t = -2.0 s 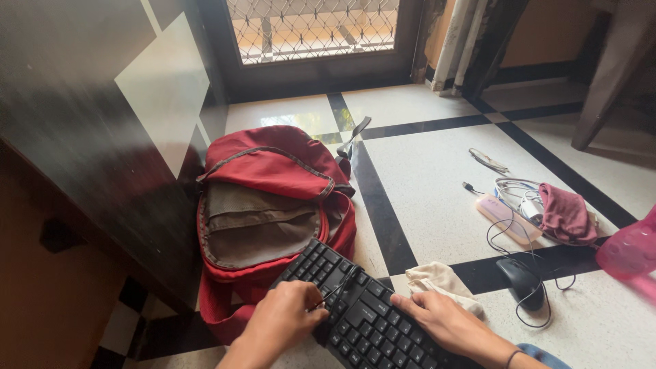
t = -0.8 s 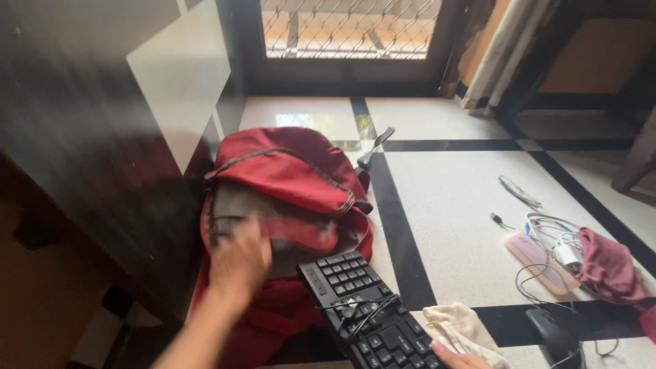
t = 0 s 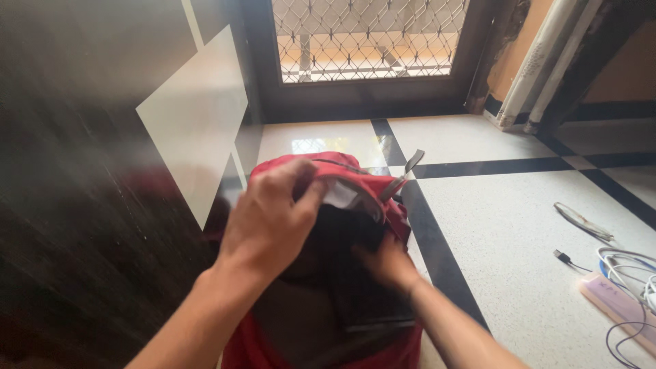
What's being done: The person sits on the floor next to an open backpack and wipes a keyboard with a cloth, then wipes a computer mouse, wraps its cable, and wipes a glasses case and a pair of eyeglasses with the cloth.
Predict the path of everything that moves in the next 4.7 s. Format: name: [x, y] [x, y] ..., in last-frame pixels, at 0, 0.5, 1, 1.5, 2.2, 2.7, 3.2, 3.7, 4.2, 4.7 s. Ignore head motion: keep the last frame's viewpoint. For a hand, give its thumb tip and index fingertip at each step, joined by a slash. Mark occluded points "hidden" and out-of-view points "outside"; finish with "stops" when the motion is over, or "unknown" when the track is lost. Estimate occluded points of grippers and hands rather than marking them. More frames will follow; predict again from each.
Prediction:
black computer keyboard: [354, 272] [365, 287] [368, 305] hidden hidden hidden hidden hidden hidden hidden
red and grey backpack: [320, 261] [324, 273] [328, 259] [325, 265] [304, 296] stops
black wired mouse: outside outside outside outside outside outside [628, 334] outside outside outside
left hand: [326, 178]/[317, 170] [361, 239]/[350, 225] [349, 270]/[346, 250] outside/[358, 326] outside/[457, 368] outside [492, 334]/[471, 314] [264, 358]/[268, 355] outside [264, 358]/[299, 367]
right hand: [357, 243]/[384, 227] [354, 339]/[346, 302] [383, 356]/[403, 288] outside/[384, 358] outside outside [558, 338]/[577, 299] outside/[442, 348] outside outside

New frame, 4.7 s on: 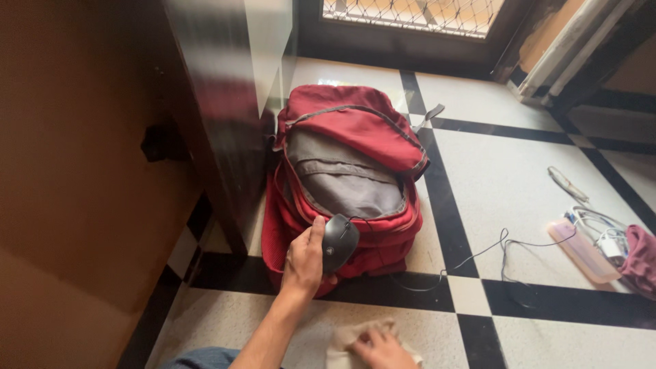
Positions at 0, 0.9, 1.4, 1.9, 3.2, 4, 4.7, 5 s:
cream cleaning cloth: [364, 346] [370, 266] [357, 267] [361, 286] [391, 268] [391, 274] [411, 260] [403, 270]
black wired mouse: [337, 243] hidden hidden [358, 256] [365, 270] [378, 263] [382, 268] [375, 257]
left hand: [317, 216]/[336, 234] [324, 239]/[341, 265] [329, 241]/[348, 257] [324, 238]/[348, 246] [356, 277]/[340, 206] [367, 287]/[355, 213] [371, 287]/[354, 212] [367, 276]/[348, 207]
right hand: [361, 357]/[348, 344] [370, 273]/[363, 235] [361, 270]/[358, 251] [359, 308]/[346, 281] [381, 283]/[371, 254] [395, 306]/[380, 275] [388, 285]/[382, 255] [380, 286]/[378, 250]

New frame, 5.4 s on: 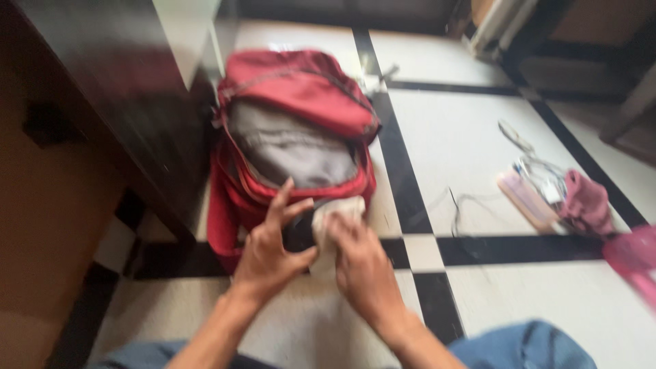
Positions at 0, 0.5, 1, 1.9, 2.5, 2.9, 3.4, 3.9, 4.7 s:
cream cleaning cloth: [334, 222] [378, 283] [410, 280] [410, 280] [410, 280] [410, 280] [410, 280] [410, 280] [388, 279]
black wired mouse: [304, 230] [305, 219] [310, 245] [367, 246] [366, 254] [365, 254] [361, 249] [358, 255] [286, 247]
left hand: [312, 250]/[285, 176] [282, 205]/[305, 224] [288, 215]/[318, 227] [363, 286]/[335, 207] [364, 297]/[339, 205] [362, 294]/[340, 204] [357, 288]/[338, 203] [352, 293]/[337, 209] [283, 213]/[293, 218]
right hand: [341, 251]/[321, 221] [348, 249]/[352, 226] [297, 280]/[321, 211] [393, 237]/[348, 232] [392, 242]/[345, 238] [390, 241]/[342, 236] [387, 237]/[338, 232] [387, 246]/[341, 246] [372, 291]/[385, 249]

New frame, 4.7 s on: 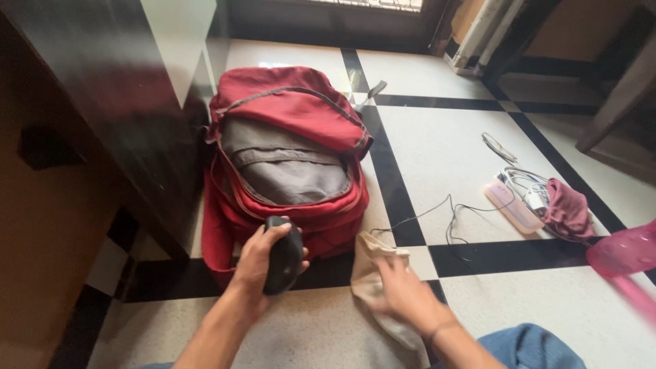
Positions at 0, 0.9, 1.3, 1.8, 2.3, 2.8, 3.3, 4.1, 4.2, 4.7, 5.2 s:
cream cleaning cloth: [381, 287] [296, 229] [301, 225] [304, 232] [312, 244] [307, 233] [313, 249] [304, 231] [304, 238] [319, 249] [322, 243]
black wired mouse: [283, 256] [282, 265] [281, 268] [290, 273] [288, 275] [295, 282] [285, 269] [297, 287] [301, 291] [297, 290] [297, 286]
left hand: [281, 223]/[290, 228] [251, 214]/[307, 219] [247, 223]/[291, 215] [262, 225]/[305, 219] [263, 220]/[309, 218] [261, 225]/[313, 223] [249, 221]/[312, 227] [261, 234]/[311, 228] [263, 235]/[312, 229] [265, 235]/[311, 229] [284, 231]/[318, 232]
right hand: [366, 299]/[377, 258] [289, 259]/[294, 225] [286, 258]/[283, 235] [302, 240]/[297, 215] [294, 234]/[304, 204] [290, 245]/[305, 208] [295, 272]/[302, 237] [301, 255]/[300, 228] [302, 251]/[302, 225] [296, 253]/[296, 228] [306, 247]/[314, 220]

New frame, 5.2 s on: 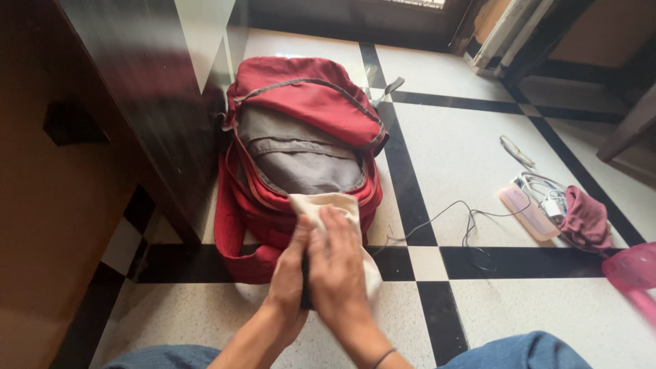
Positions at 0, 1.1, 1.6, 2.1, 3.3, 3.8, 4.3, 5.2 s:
cream cleaning cloth: [333, 236] [344, 274] [342, 280] [415, 267] [404, 241] [345, 262] [342, 276] [501, 199]
black wired mouse: [306, 279] [323, 293] [325, 279] [278, 298] [284, 326] stops
left hand: [294, 223]/[328, 226] [343, 251]/[339, 251] [344, 274]/[336, 264] [311, 275]/[300, 275] [324, 262]/[318, 267] [342, 254]/[338, 238] [346, 276]/[337, 258] [305, 223]/[302, 221]
right hand: [316, 240]/[325, 213] [355, 255]/[344, 243] [362, 256]/[345, 260] [435, 240]/[420, 242] [451, 217]/[438, 217] [360, 238]/[353, 235] [361, 245]/[349, 244] [545, 182]/[532, 172]

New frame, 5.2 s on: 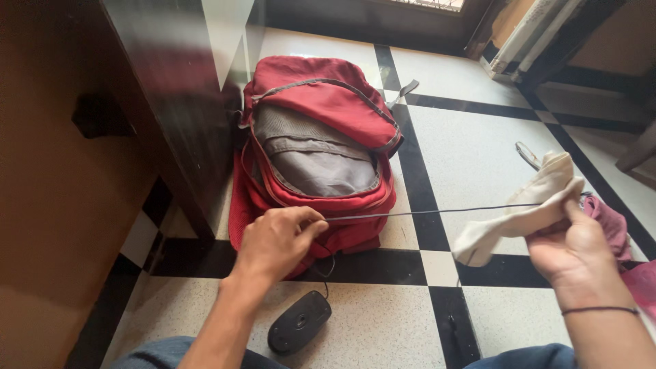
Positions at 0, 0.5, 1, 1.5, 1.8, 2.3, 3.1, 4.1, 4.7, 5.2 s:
cream cleaning cloth: [523, 210] [514, 215] [383, 267] [491, 250] [515, 242] [372, 302] [451, 251] [530, 294] stops
black wired mouse: [299, 322] [299, 322] [299, 322] [299, 322] [299, 322] [299, 322] [299, 322] [299, 322] [295, 345] [368, 276]
left hand: [325, 225]/[321, 222] [306, 223]/[302, 223] [382, 290]/[377, 267] [347, 251]/[350, 249] [320, 233]/[317, 217] [377, 271]/[368, 273] [328, 235]/[334, 234] [319, 266]/[326, 260] [316, 252]/[322, 245] [370, 306]/[357, 258]
right hand: [571, 195]/[557, 184] [569, 200]/[553, 188] [415, 240]/[405, 234] [539, 236]/[528, 226] [537, 230]/[535, 219] [407, 243]/[398, 234] [499, 231]/[503, 217] [514, 229]/[505, 206] [320, 336]/[306, 307] [355, 306]/[370, 258]

